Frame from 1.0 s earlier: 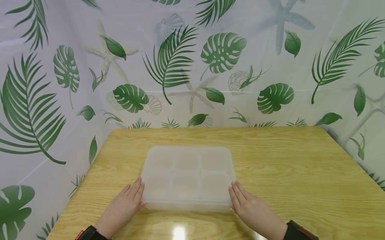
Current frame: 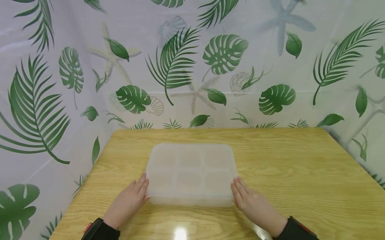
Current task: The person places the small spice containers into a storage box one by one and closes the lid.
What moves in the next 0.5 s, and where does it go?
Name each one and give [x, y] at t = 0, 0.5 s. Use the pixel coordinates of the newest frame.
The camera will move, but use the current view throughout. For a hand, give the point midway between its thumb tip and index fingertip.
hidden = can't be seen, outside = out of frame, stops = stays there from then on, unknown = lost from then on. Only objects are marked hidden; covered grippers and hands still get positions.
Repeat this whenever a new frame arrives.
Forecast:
translucent white lidded storage box: [191, 173] [191, 165]
left hand: [158, 182] [161, 174]
right hand: [235, 185] [234, 174]

